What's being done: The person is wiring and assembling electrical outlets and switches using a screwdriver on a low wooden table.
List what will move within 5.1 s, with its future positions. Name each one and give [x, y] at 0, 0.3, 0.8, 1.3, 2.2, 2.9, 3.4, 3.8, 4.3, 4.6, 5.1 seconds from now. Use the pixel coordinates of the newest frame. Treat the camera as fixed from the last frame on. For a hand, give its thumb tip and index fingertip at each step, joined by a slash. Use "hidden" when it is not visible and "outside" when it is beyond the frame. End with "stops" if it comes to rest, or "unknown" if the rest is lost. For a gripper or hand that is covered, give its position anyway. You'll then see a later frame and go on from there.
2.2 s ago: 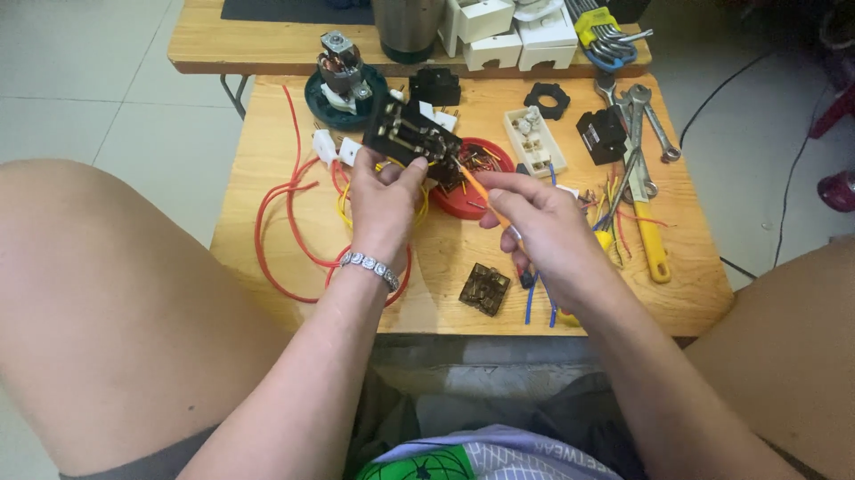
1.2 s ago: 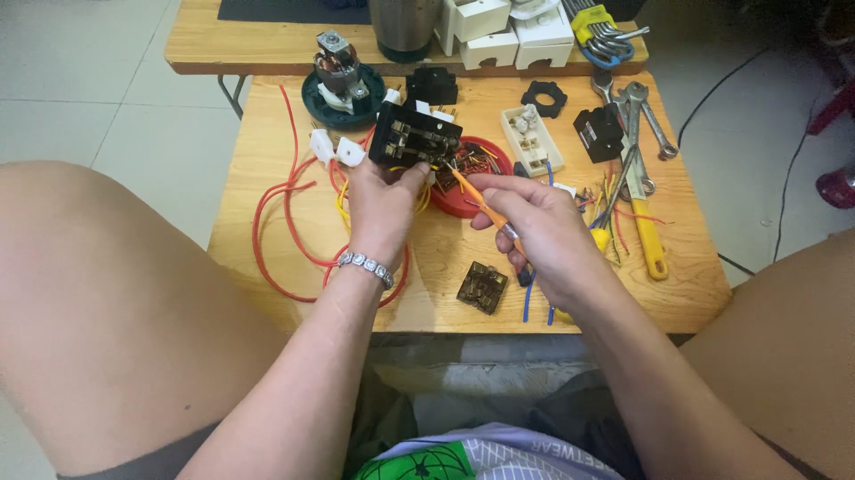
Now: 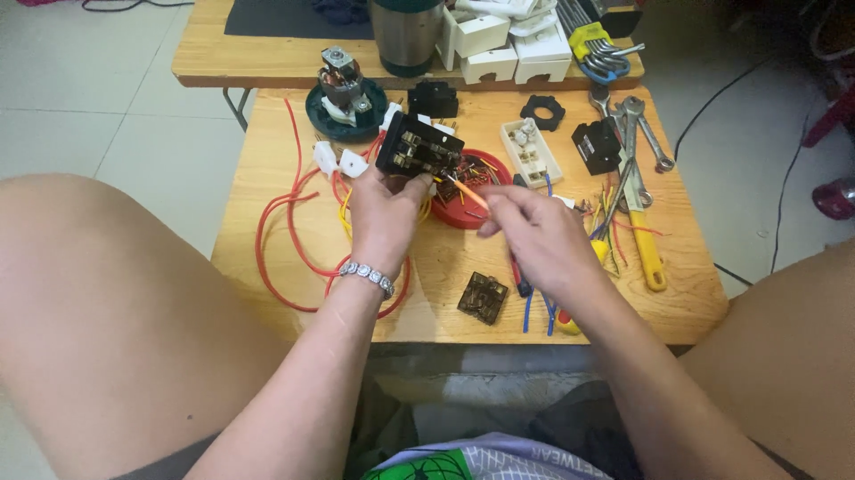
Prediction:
black socket panel: [419, 148] [421, 148] [426, 145] [425, 144] [459, 167] [461, 169] [457, 173] [440, 169] [458, 180] [464, 183] [482, 173]
orange screwdriver: [478, 200] [484, 203] [484, 204] [487, 204] [520, 181] [535, 178] [522, 183] [506, 189] [561, 174] [525, 190] [539, 186]
left hand: [425, 184]/[418, 157] [424, 184]/[419, 159] [427, 182]/[427, 168] [427, 181]/[427, 167] [463, 197]/[461, 194] [468, 195]/[467, 187] [458, 193]/[456, 186] [460, 196]/[448, 193] [458, 195]/[450, 194] [461, 193]/[448, 180] [457, 181]/[442, 168]
right hand: [495, 201]/[483, 195] [481, 219]/[481, 195] [501, 214]/[487, 209] [495, 218]/[489, 202] [488, 200]/[491, 196] [493, 193]/[499, 189] [489, 195]/[491, 196] [475, 204]/[478, 204] [525, 169]/[524, 171] [499, 181]/[493, 199] [503, 180]/[508, 184]

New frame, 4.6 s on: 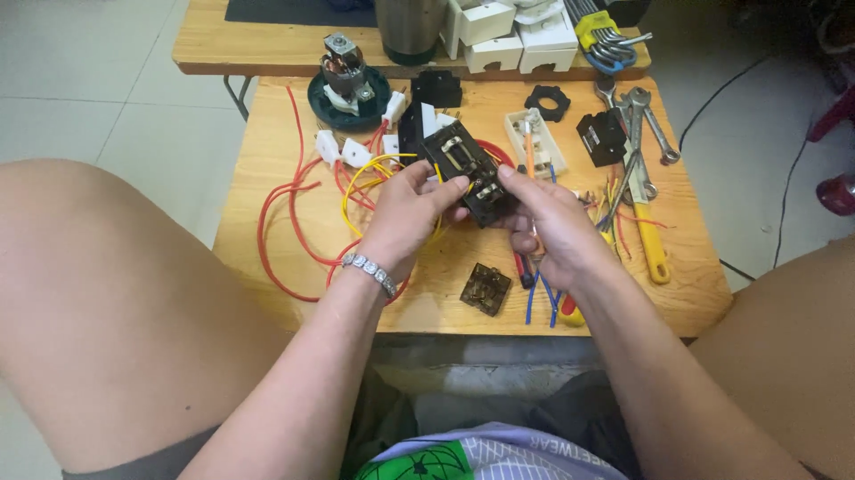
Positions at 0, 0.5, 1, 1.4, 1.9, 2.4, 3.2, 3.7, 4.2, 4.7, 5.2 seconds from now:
black socket panel: [469, 172] [488, 161] [487, 162] [484, 165] [479, 165] [479, 158] [472, 162] [469, 162] [420, 146] [422, 142] [426, 135]
orange screwdriver: [532, 180] [546, 176] [544, 178] [540, 181] [536, 183] [538, 175] [537, 181] [533, 185] [484, 199] [474, 196] [476, 198]
yellow wire: [361, 187] [358, 187] [361, 188] [361, 189] [363, 188] [364, 188] [365, 189] [366, 187] [336, 212] stops
left hand: [466, 182]/[452, 169] [463, 169]/[447, 157] [474, 183]/[472, 171] [463, 176]/[470, 171] [456, 176]/[459, 178] [466, 178]/[452, 172] [458, 172]/[449, 167] [459, 168]/[456, 168] [422, 169]/[409, 153] [422, 166]/[410, 147] [427, 169]/[417, 147]
right hand: [505, 170]/[499, 189] [510, 169]/[514, 173] [506, 167]/[512, 172] [502, 168]/[509, 178] [492, 176]/[505, 174] [491, 168]/[501, 162] [505, 176]/[501, 173] [498, 179]/[496, 174] [485, 214]/[480, 181] [486, 219]/[478, 197] [483, 218]/[474, 196]

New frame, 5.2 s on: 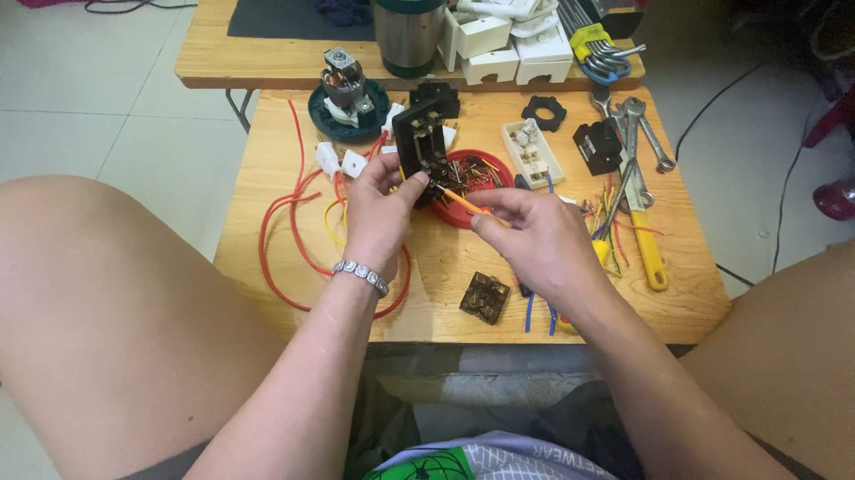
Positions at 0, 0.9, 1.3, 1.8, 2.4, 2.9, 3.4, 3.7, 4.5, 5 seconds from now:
black socket panel: [422, 147] [432, 150] [433, 151] [436, 153] [436, 156] [445, 156] [449, 154] [454, 154] [456, 172] [481, 175]
orange screwdriver: [472, 208] [471, 214] [468, 212] [476, 220] [472, 217] [473, 218] [474, 217] [498, 240] [530, 216] [521, 225]
yellow wire: [334, 219] [338, 218] [340, 217] [342, 213] [342, 211] [346, 208] [347, 203] [348, 201] [361, 200] [350, 209]
left hand: [423, 179]/[413, 158] [428, 181]/[420, 159] [425, 184]/[417, 160] [432, 187]/[424, 165] [435, 187]/[426, 167] [437, 190]/[432, 167] [440, 188]/[437, 164] [445, 191]/[442, 167] [442, 169]/[438, 168] [442, 177]/[444, 164]
right hand: [478, 227]/[469, 206] [474, 225]/[479, 219] [479, 218]/[471, 227] [474, 235]/[484, 222] [485, 227]/[481, 225] [483, 224]/[474, 232] [484, 217]/[471, 230] [489, 216]/[471, 227] [500, 182]/[490, 193] [494, 197]/[488, 199]

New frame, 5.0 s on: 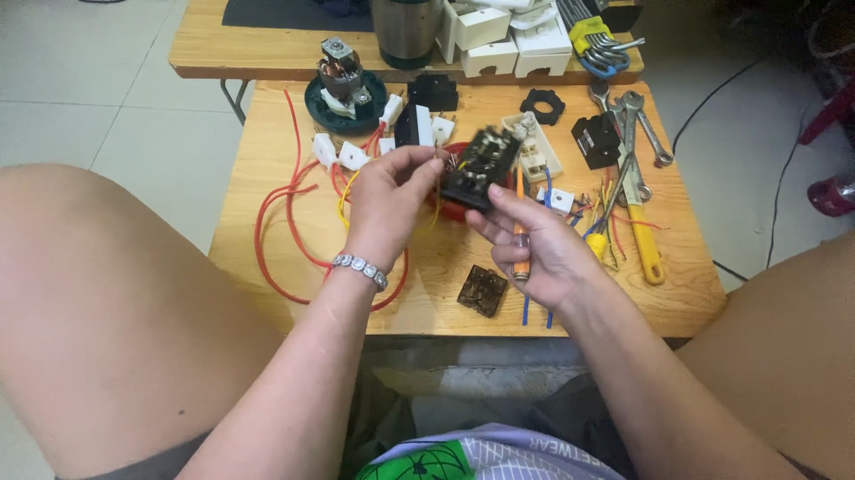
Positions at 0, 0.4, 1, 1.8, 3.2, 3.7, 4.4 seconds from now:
black socket panel: [480, 167] [514, 179] [467, 162] [486, 186] [472, 175] [471, 173] [444, 180]
orange screwdriver: [520, 217] [529, 221] [553, 175] [528, 223] [526, 203] [528, 190] [529, 176]
yellow wire: [347, 200] [360, 188] [412, 209] [344, 199] [335, 200] [358, 186] [346, 194]
left hand: [440, 169]/[442, 156] [478, 194]/[480, 180] [421, 142]/[425, 140] [451, 168]/[462, 158] [442, 191]/[444, 183] [454, 188]/[459, 186] [446, 178]/[434, 182]
right hand: [493, 189]/[487, 191] [503, 177]/[503, 192] [479, 189]/[523, 154] [514, 158]/[479, 188] [466, 195]/[482, 182] [460, 203]/[492, 169] [496, 166]/[498, 164]

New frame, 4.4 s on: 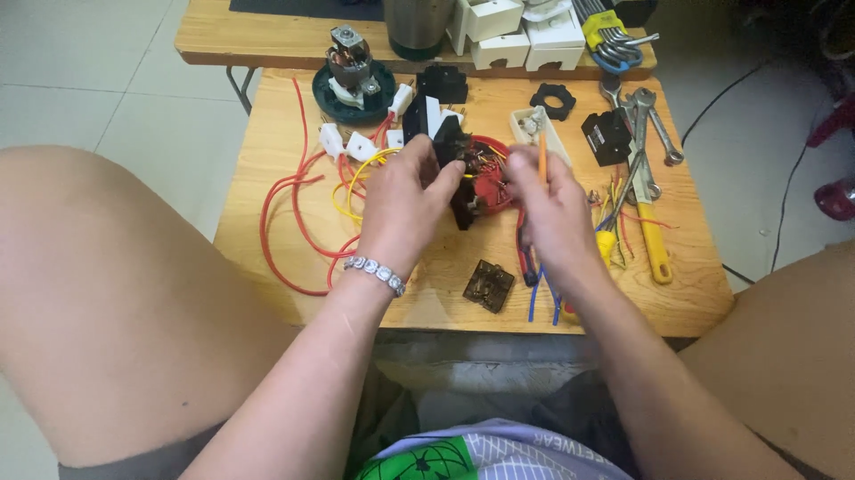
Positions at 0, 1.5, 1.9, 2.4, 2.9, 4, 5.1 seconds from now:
black socket panel: [454, 171] [448, 151] [444, 150] [443, 150] [443, 152] [438, 151] [454, 165]
orange screwdriver: [542, 168] [489, 192] [488, 194] [489, 185] [507, 194] [498, 187] [523, 179]
yellow wire: [354, 183] [346, 179] [340, 184] [340, 184] [340, 185] [336, 183] [347, 182]
left hand: [457, 168]/[444, 172] [438, 165]/[433, 141] [436, 165]/[428, 141] [435, 164]/[427, 142] [436, 164]/[426, 143] [439, 164]/[423, 137] [451, 172]/[435, 155]
right hand: [509, 157]/[510, 155] [503, 200]/[494, 191] [506, 204]/[490, 192] [510, 206]/[495, 181] [504, 216]/[501, 180] [512, 211]/[501, 186] [486, 208]/[492, 193]

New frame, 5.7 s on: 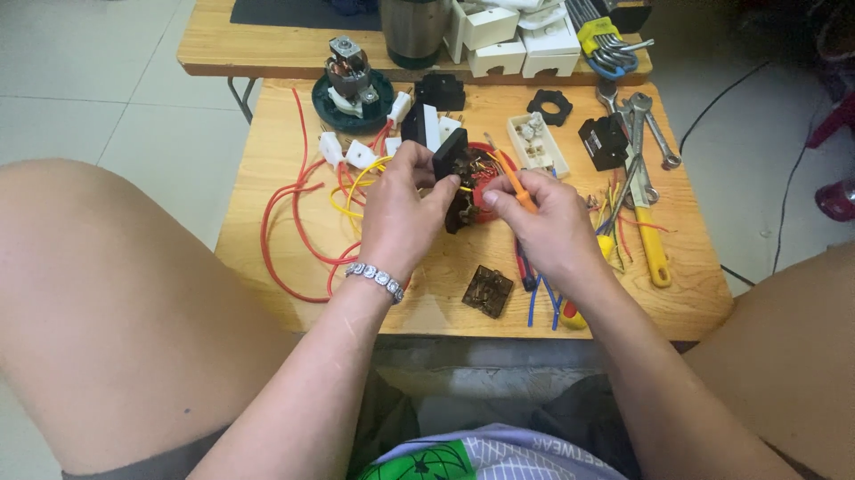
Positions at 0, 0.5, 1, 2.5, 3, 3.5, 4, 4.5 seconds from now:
black socket panel: [454, 177] [465, 184] [469, 189] [468, 175] [475, 188] [492, 187] [489, 187] [484, 191]
orange screwdriver: [518, 188] [521, 183] [527, 179] [523, 192] [511, 177] [547, 184] [546, 182] [540, 186]
left hand: [453, 183]/[438, 165] [460, 190]/[447, 173] [464, 196]/[451, 178] [473, 196]/[456, 174] [454, 184]/[446, 168] [460, 186]/[465, 166] [466, 182]/[464, 173] [456, 175]/[457, 174]
right hand: [486, 203]/[488, 192] [491, 198]/[493, 194] [498, 189]/[499, 190] [489, 196]/[487, 202] [504, 175]/[497, 182] [510, 175]/[508, 179] [507, 178]/[506, 181] [499, 181]/[499, 182]

